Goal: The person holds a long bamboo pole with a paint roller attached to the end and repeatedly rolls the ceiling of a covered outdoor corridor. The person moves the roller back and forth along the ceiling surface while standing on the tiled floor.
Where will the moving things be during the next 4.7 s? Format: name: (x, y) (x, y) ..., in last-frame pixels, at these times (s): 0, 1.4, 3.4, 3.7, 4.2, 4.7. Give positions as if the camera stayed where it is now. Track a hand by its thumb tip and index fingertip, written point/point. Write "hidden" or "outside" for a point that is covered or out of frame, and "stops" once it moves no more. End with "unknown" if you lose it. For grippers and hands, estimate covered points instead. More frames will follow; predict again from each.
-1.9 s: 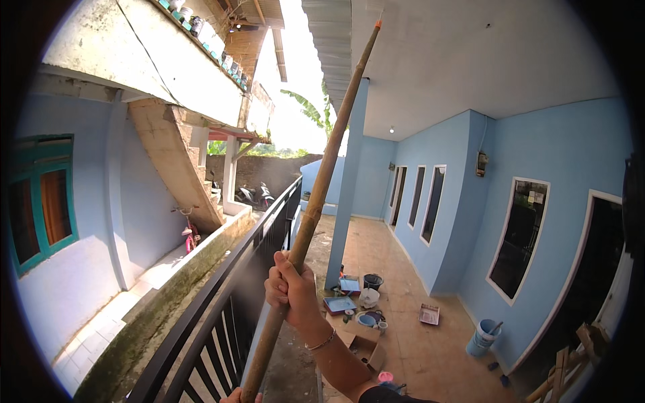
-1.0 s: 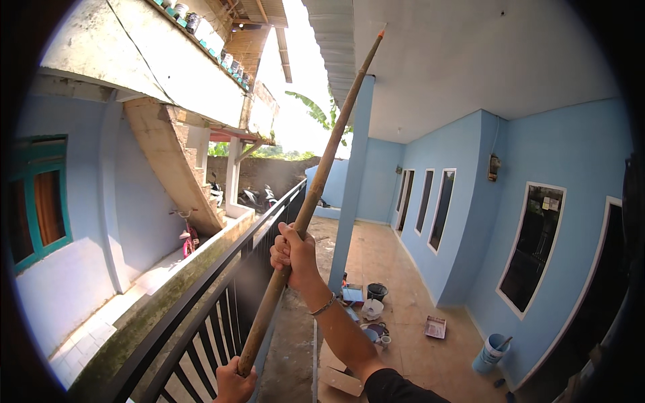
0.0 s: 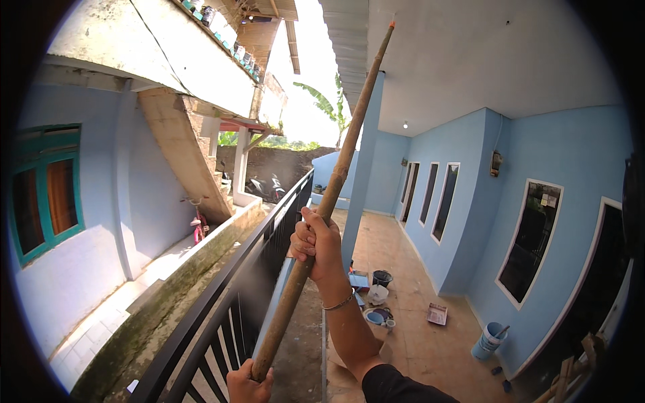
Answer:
bamboo pole with paint roller: (336, 183) (334, 178) (397, 151) (389, 153) (370, 191) (362, 190)
left hand: (269, 372)/(262, 372) (276, 343)/(269, 346) (385, 228)/(377, 228) (370, 237)/(364, 235) (329, 330)/(325, 331) (303, 368)/(298, 367)
right hand: (307, 208)/(312, 223) (299, 231)/(304, 238) (387, 152)/(391, 157) (377, 158)/(382, 163) (348, 228)/(353, 234) (330, 238)/(337, 246)

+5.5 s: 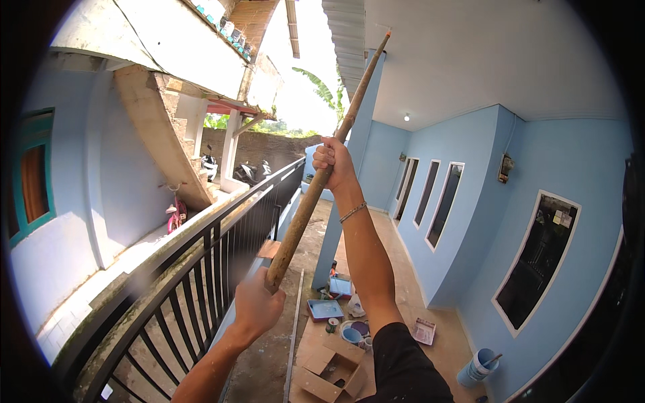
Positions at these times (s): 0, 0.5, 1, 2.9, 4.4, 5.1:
bamboo pole with paint roller: (341, 136) (350, 151) (409, 270) (462, 397) (456, 368) (462, 374)
left hand: (277, 290)/(271, 284) (302, 289)/(295, 284) outside (552, 317)/(558, 296) (457, 382)/(453, 386) (433, 396)/(429, 398)
right hand: (323, 137)/(330, 145) (331, 163)/(338, 171) (355, 391)/(359, 401) outside outside outside

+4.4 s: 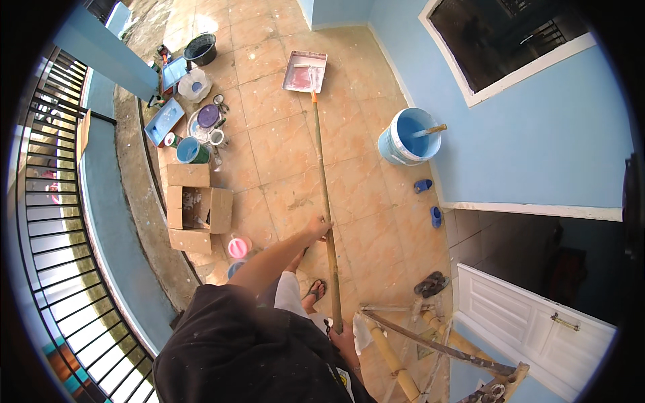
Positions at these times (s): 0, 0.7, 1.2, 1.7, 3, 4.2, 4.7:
bamboo pole with paint roller: (324, 196) (333, 217) (335, 247) (324, 300) hidden hidden hidden
left hand: (334, 222)/(331, 224) (290, 257)/(291, 253) (250, 313)/(247, 307) (227, 332)/(226, 326) outside unknown
right hand: (330, 328)/(333, 327) (338, 334)/(339, 330) (333, 313)/(333, 311) (323, 333)/(325, 329) outside outside outside

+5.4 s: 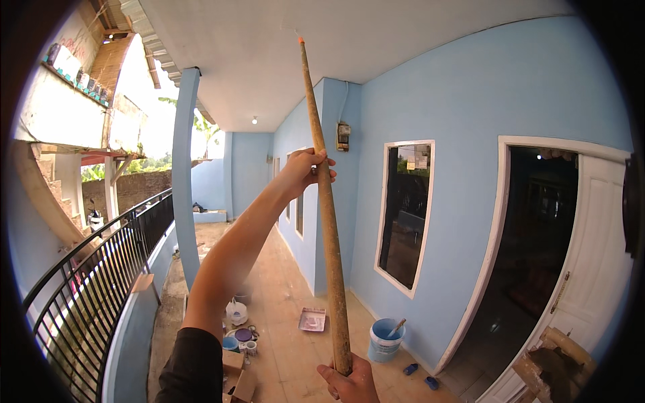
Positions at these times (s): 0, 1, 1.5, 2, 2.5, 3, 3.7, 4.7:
bamboo pole with paint roller: (321, 161) (451, 254) (367, 207) (293, 147) (320, 169) (576, 320) (539, 263) (498, 258)
left hand: (324, 150)/(328, 156) (460, 286)/(447, 273) (366, 198)/(370, 203) (298, 144)/(303, 148) (326, 180)/(327, 178) (570, 349)/(520, 302) (529, 287)/(498, 258) (538, 400)/(520, 347)

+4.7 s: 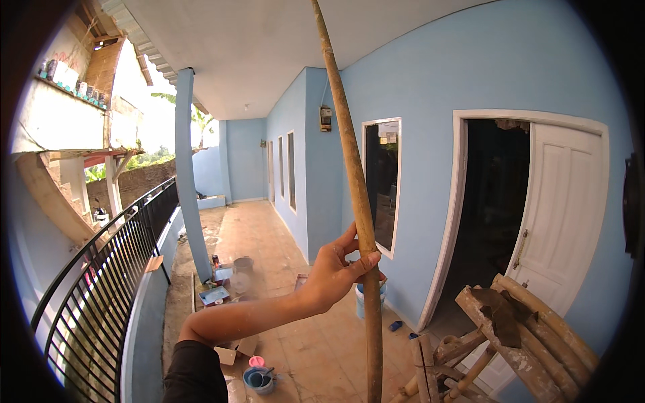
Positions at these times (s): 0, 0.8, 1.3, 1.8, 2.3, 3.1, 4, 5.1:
bamboo pole with paint roller: (355, 176) (291, 144) (293, 136) (328, 158) (376, 179) (315, 142) (353, 165) (333, 326)
left hand: (379, 253)/(369, 222) (297, 150)/(297, 152) (299, 141)/(298, 143) (339, 175)/(338, 173) (398, 235)/(390, 214) (321, 154)/(322, 153) (366, 192)/(358, 188) (347, 352)/(345, 355)
right hand: outside (289, 295)/(295, 297) (295, 258)/(300, 259) (337, 331)/(346, 334) (376, 400)/outside (317, 301)/(325, 303) (360, 335)/(368, 339) outside

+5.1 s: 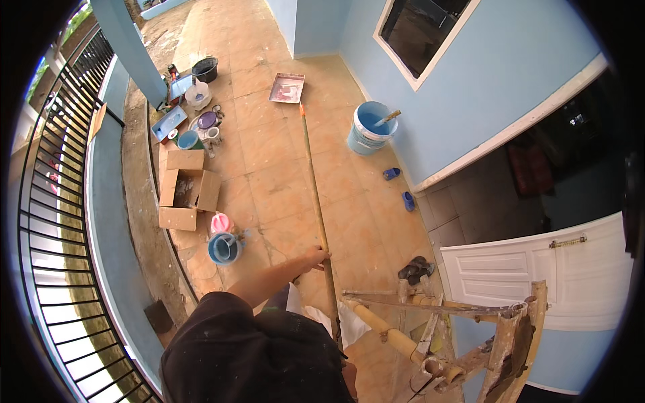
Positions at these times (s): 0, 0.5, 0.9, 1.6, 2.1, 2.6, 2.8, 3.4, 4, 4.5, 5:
bamboo pole with paint roller: (317, 207) (312, 190) (308, 184) (321, 204) (322, 207) (315, 206) (332, 185) (595, 134) hidden hidden hidden
left hand: (332, 255)/(329, 254) (325, 242)/(321, 241) (312, 245)/(308, 242) (290, 257)/(290, 259) (312, 273)/(309, 272) (318, 250)/(315, 255) (337, 258)/(337, 256) (472, 368)/(479, 323) unknown
right hand: (333, 367)/(337, 371) (325, 333)/(330, 338) (316, 297)/(318, 303) (336, 335)/(341, 339) (333, 339)/(342, 335) (314, 358)/(320, 357) (337, 359)/(339, 357) (339, 378)/(340, 372) outside outside (370, 210)/(382, 222)

